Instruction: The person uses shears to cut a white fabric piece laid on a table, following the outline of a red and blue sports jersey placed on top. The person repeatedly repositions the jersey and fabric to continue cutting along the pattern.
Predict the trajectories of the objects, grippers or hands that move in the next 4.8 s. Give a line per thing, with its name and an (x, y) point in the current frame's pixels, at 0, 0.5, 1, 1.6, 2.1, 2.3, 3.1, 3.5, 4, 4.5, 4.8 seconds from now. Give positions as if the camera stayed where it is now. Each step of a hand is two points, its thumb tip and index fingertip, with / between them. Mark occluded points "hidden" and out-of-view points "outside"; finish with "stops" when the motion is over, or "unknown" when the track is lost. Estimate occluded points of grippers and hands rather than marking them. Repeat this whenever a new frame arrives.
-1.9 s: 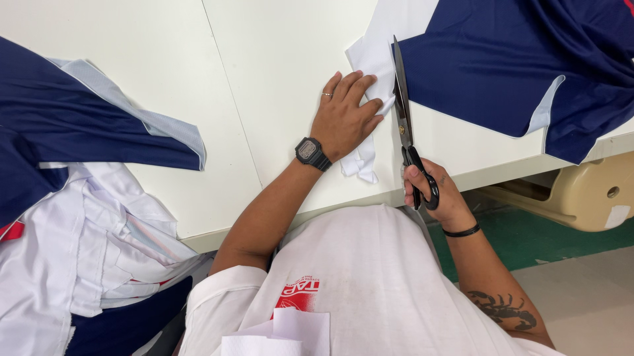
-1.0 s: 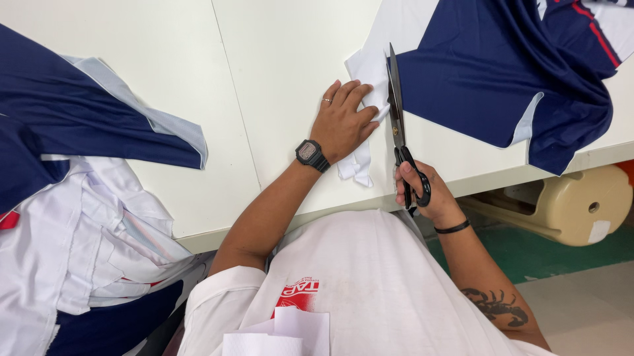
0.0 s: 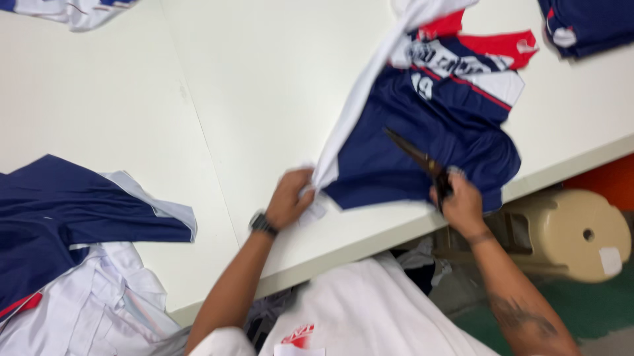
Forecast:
black-handled shears: (430, 166) outside (378, 67) (367, 138) (435, 177) (410, 244) (383, 258) (381, 253) stops
navy number 19 jersey fabric with white border: (431, 124) (345, 141) (362, 79) (348, 104) (349, 120) (357, 130) (366, 159) stops
left hand: (309, 189)/(311, 178) (220, 64)/(216, 60) (269, 192)/(259, 177) (337, 195)/(327, 184) (362, 209)/(356, 192) (363, 212)/(358, 185) (369, 215)/(355, 181) (368, 214)/(354, 183) (366, 214)/(350, 183) stops
right hand: (435, 190)/(444, 189) (409, 32)/(408, 31) (438, 62)/(452, 47) (381, 167)/(400, 149) (425, 220)/(435, 204) (411, 285)/(411, 277) (383, 294)/(379, 297) (379, 285)/(376, 294) (378, 281)/(377, 293) stops

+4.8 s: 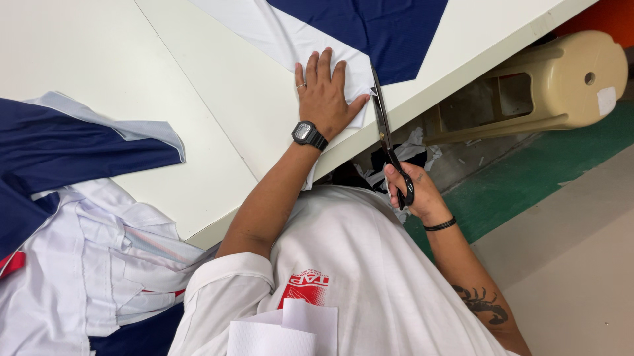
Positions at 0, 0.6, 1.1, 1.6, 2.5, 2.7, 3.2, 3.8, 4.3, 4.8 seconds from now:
black-handled shears: (387, 140) (386, 138) (404, 167) (412, 139) (398, 115) (401, 114) (399, 112) (377, 98) (378, 96) (357, 85)
navy number 19 jersey fabric with white border: (357, 32) (355, 30) (360, 26) (351, 29) (358, 24) (358, 25) (349, 19) (342, 16) (340, 12) outside
left hand: (366, 98)/(340, 64) (366, 99)/(340, 65) (369, 100)/(345, 64) (340, 114)/(338, 113) (343, 118)/(337, 115) (343, 117)/(337, 115) (342, 117)/(336, 116) (340, 115)/(335, 117) (345, 116)/(336, 116) (327, 93)/(289, 78)
right hand: (387, 165)/(389, 181) (388, 162)/(390, 179) (416, 189)/(408, 202) (436, 165)/(445, 170) (418, 143)/(433, 147) (419, 141)/(437, 145) (416, 139)/(438, 141) (395, 124)/(418, 127) (395, 125)/(418, 126) (376, 108)/(400, 115)

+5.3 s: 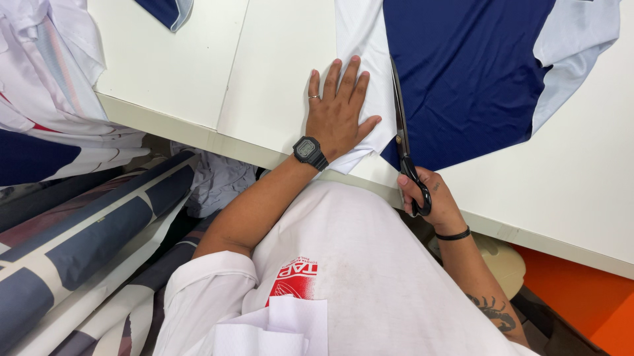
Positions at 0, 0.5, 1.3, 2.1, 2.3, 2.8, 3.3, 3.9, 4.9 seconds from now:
black-handled shears: (403, 143) (493, 92) (411, 217) (400, 175) (401, 174) (400, 174) (399, 148) (395, 146) (393, 120)
navy number 19 jersey fabric with white border: (458, 77) (452, 65) (479, 115) (465, 131) (464, 130) (462, 127) (465, 110) (461, 118) (463, 111)
left hand: (377, 119)/(363, 74) (368, 101)/(352, 50) (373, 115)/(365, 60) (368, 152)/(346, 101) unknown
right hand: (399, 177)/(404, 191) (466, 137)/(505, 127) (409, 266)/(407, 256) (401, 211)/(395, 217) (402, 208)/(397, 216) (394, 205)/(401, 219) (400, 178)/(397, 193) (392, 176)/(394, 193) (396, 146)/(390, 165)

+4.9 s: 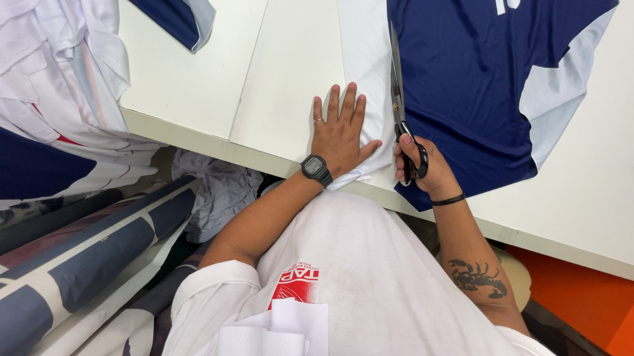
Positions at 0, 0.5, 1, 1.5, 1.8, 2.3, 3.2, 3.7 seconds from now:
black-handled shears: (399, 109) (394, 109) (395, 102) (392, 98) (394, 97) (395, 78) (391, 52) (388, 53)
navy number 19 jersey fabric with white border: (464, 97) (463, 95) (460, 95) (460, 89) (461, 84) (463, 86) (465, 79) (466, 80)
left hand: (377, 143)/(360, 96) (376, 143)/(359, 95) (377, 142)/(357, 93) (377, 137)/(357, 89) (379, 60)/(360, 4) (373, 61)/(355, 6) stops
right hand: (403, 132)/(397, 153) (397, 134)/(393, 155) (401, 123)/(392, 145) (389, 123)/(392, 145) (398, 116)/(391, 139) (396, 94)/(390, 120) (394, 66)/(390, 96) (383, 65)/(387, 93)

